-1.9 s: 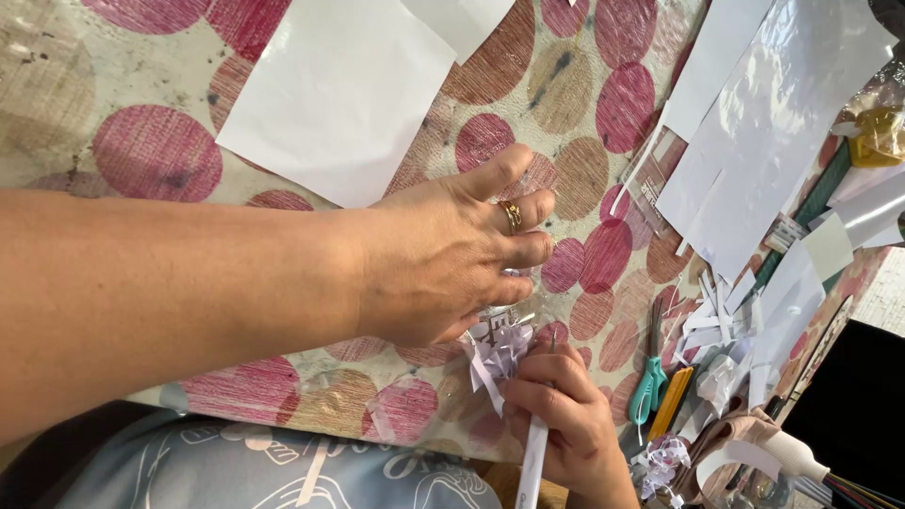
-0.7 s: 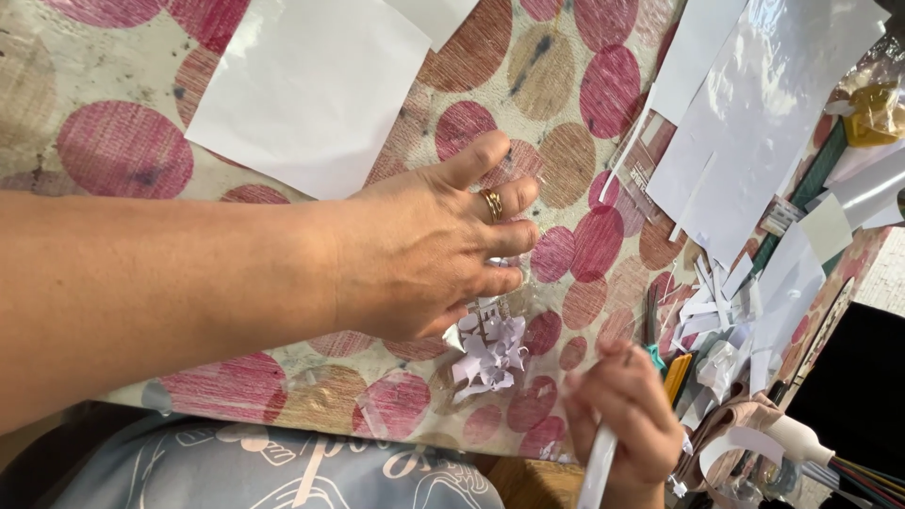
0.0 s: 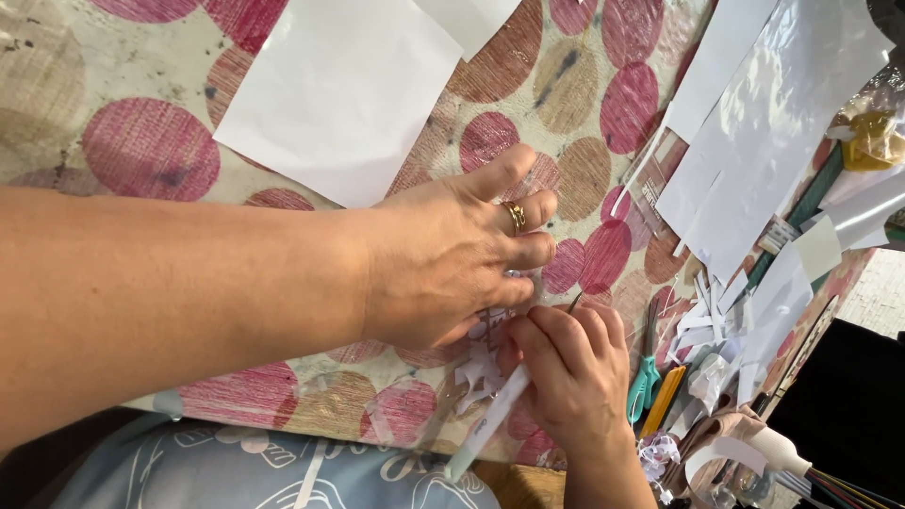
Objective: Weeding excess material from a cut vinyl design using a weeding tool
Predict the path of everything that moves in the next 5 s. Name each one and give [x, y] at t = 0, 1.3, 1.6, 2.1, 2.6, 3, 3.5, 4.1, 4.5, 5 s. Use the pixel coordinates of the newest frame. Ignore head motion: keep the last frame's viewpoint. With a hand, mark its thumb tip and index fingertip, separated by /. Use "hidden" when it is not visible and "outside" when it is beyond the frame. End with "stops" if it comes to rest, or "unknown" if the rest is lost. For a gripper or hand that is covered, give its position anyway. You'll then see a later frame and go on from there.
white weeding tool: [498, 410] [517, 427] [516, 430] [566, 448] [540, 417] [545, 443] outside [602, 506] outside [507, 422]
clear sheet with white vinyl lettering: [489, 321] [493, 320] [495, 318] [498, 314] [499, 315] [500, 316] [483, 313] [499, 303] [491, 320] [495, 300]
left hand: [479, 336]/[531, 293] [479, 339]/[534, 292] [481, 334]/[531, 290] [472, 339]/[530, 290] [459, 338]/[528, 286] [472, 334]/[530, 282] [450, 312]/[521, 259] [465, 304]/[530, 279] [465, 335]/[527, 300] [467, 320]/[521, 279]
right hand: [508, 329]/[513, 322] [518, 353]/[525, 342] [515, 354]/[522, 345] [556, 378]/[565, 367] [570, 346]/[580, 342] [560, 372]/[566, 357] [705, 499]/[707, 497] [632, 482]/[634, 474] [632, 465]/[648, 450] [512, 362]/[549, 338]

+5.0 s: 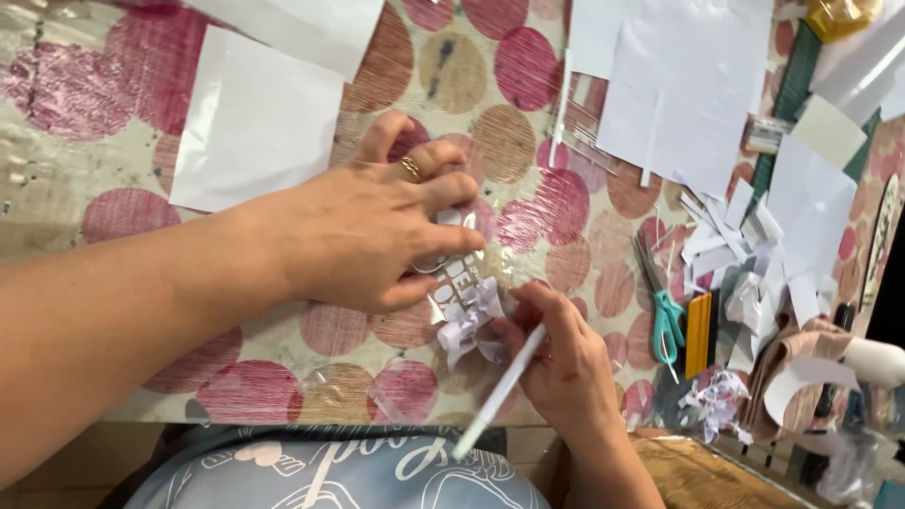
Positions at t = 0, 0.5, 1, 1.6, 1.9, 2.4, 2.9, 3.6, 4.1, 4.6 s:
white weeding tool: [506, 382] [537, 407] [532, 370] [515, 368] [520, 373] [525, 383] [532, 391] [547, 400] [552, 408] [550, 413]
crumpled white vinyl scrap: [486, 314] [488, 314] [486, 314] [483, 319] [482, 319] [482, 318] [484, 320] [488, 324] [494, 329] [497, 334]
right hand: [499, 328]/[522, 295] [507, 334]/[504, 313] [501, 290]/[501, 277] [481, 303]/[497, 306] [486, 304]/[501, 310] [486, 314]/[504, 321] [492, 321]/[509, 324] [503, 332]/[523, 341] [508, 343]/[526, 350] [514, 349]/[526, 355]

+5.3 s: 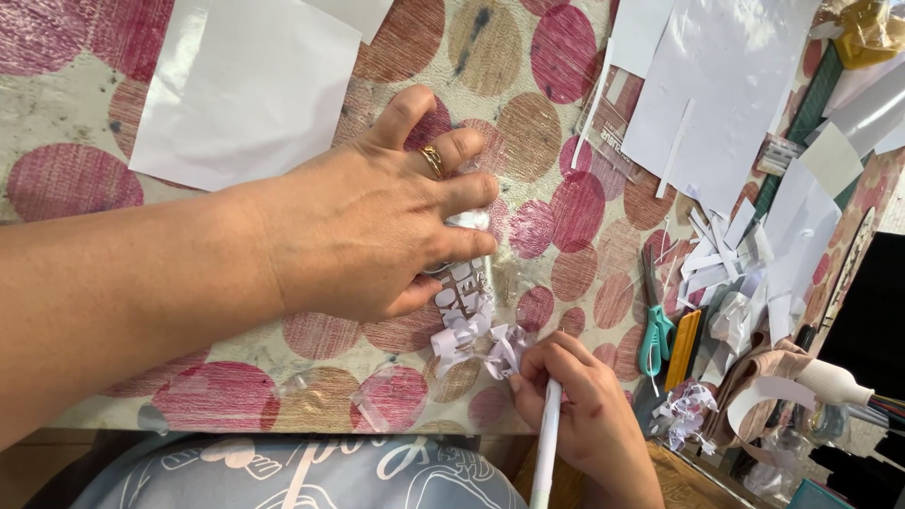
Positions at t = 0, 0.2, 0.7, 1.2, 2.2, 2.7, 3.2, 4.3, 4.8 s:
white weeding tool: [546, 444] [555, 457] outside [722, 442] [467, 454] [460, 434] [471, 438] [487, 436] [497, 440]
crumpled white vinyl scrap: [506, 349] [508, 362] [642, 485] [693, 409] hidden hidden hidden hidden hidden
crumpled white vinyl scrap: hidden [460, 334] [460, 334] [460, 334] [460, 334] [475, 323] [479, 325] [490, 341] [495, 346]
left hand: [434, 305]/[478, 250] [434, 303]/[482, 248] [439, 300]/[497, 249] [423, 290]/[491, 239] [445, 302]/[496, 249] [432, 308]/[494, 247] stops
right hand: [514, 378]/[530, 380] [518, 397]/[541, 406] outside [700, 415]/[698, 419] [437, 402]/[470, 341] [497, 376]/[464, 346] [500, 378]/[477, 352] [512, 385]/[493, 359] [515, 386]/[501, 362]

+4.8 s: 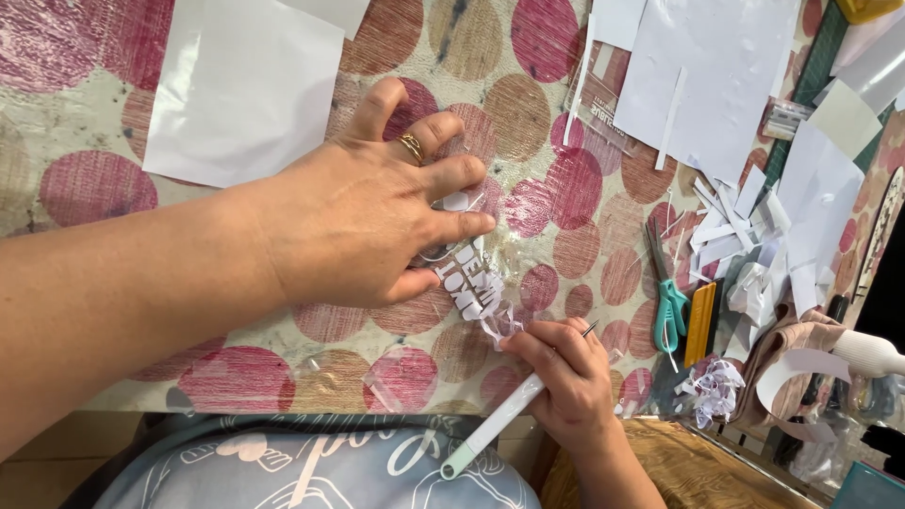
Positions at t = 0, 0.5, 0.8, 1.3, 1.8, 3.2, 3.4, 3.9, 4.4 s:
white weeding tool: [506, 413] [503, 419] [502, 426] [526, 440] [720, 452] [662, 473] [546, 455] [483, 419] [492, 420]
clear sheet with white vinyl lettering: [462, 260] [461, 261] [461, 262] [464, 264] [463, 267] [475, 296] [478, 297] [473, 286] [466, 283]
crumpled white vinyl scrap: [499, 322] [499, 329] [498, 332] [544, 352] hidden hidden hidden hidden hidden
left hand: [433, 293]/[489, 222] [430, 293]/[487, 222] [431, 291]/[489, 222] [429, 292]/[485, 223] [433, 286]/[489, 223] [453, 319]/[525, 267] [462, 314]/[535, 265] [452, 329]/[529, 254] [453, 331]/[527, 244]
right hand: [521, 360]/[506, 338] [529, 366]/[504, 345] [533, 363]/[504, 353] [540, 386]/[537, 376] [733, 415]/[733, 418] [618, 378]/[634, 347] [517, 363]/[527, 338] [473, 335]/[478, 322] [489, 342]/[485, 331]

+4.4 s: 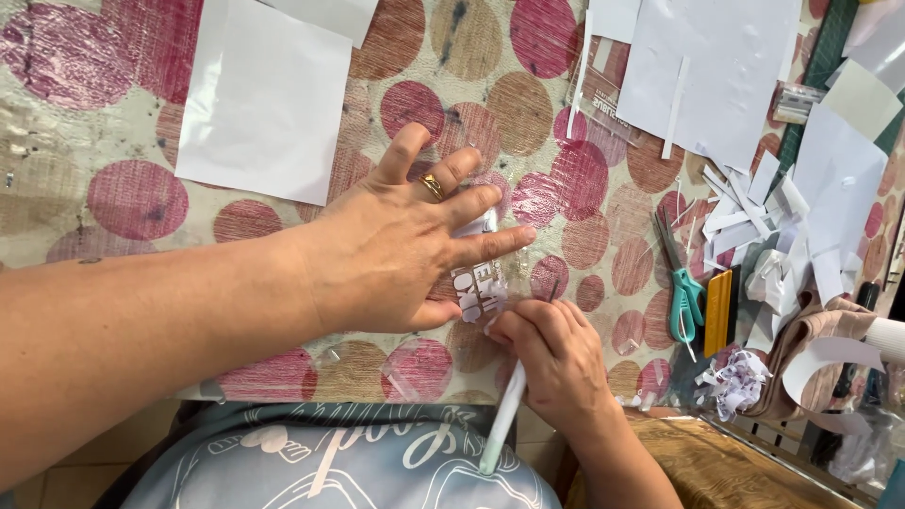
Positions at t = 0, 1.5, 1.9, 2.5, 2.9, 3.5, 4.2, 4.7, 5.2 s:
white weeding tool: [506, 407] [786, 470] [770, 435] [583, 418] [510, 370] [504, 370] [504, 379] [506, 384] [508, 387]
left hand: [466, 322]/[535, 234] [445, 318]/[527, 230] [450, 324]/[536, 229] [455, 320]/[519, 232] [456, 320]/[505, 234] [457, 325]/[503, 231] stops
right hand: [502, 332]/[497, 321] [770, 416]/[780, 416] [776, 395]/[780, 403] [554, 335]/[576, 309] [494, 296]/[496, 282] [493, 294]/[501, 287] [497, 308]/[501, 299] [502, 313]/[507, 304] [504, 321]/[508, 310]

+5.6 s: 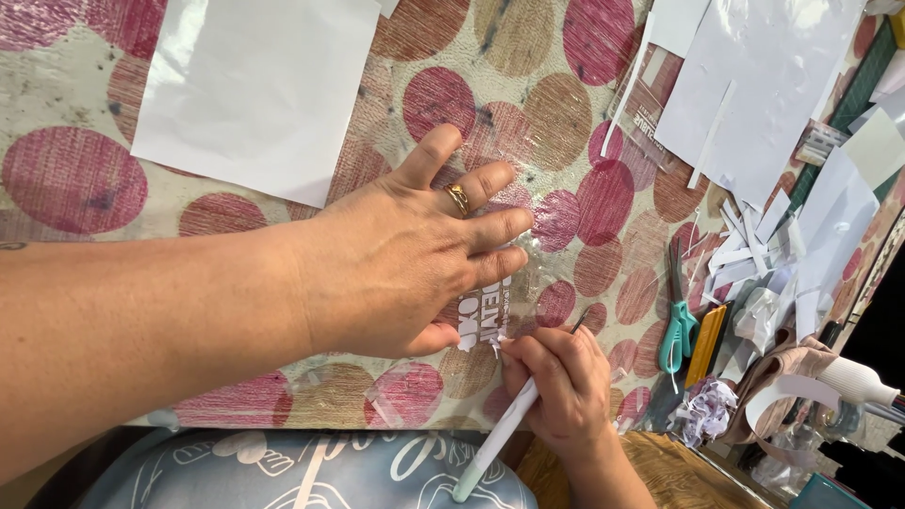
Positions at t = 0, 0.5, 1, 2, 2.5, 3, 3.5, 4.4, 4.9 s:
white weeding tool: [505, 427] [505, 433] [506, 438] [610, 483] [730, 487] [692, 454] outside [696, 383] [682, 326]
right hand: [506, 354]/[514, 346] [507, 360]/[512, 351] [510, 366]/[514, 357] [612, 402]/[609, 400] [712, 432]/[707, 431] [705, 434]/[709, 424] [752, 476]/[751, 473] [581, 348]/[601, 338] [584, 297]/[599, 313]

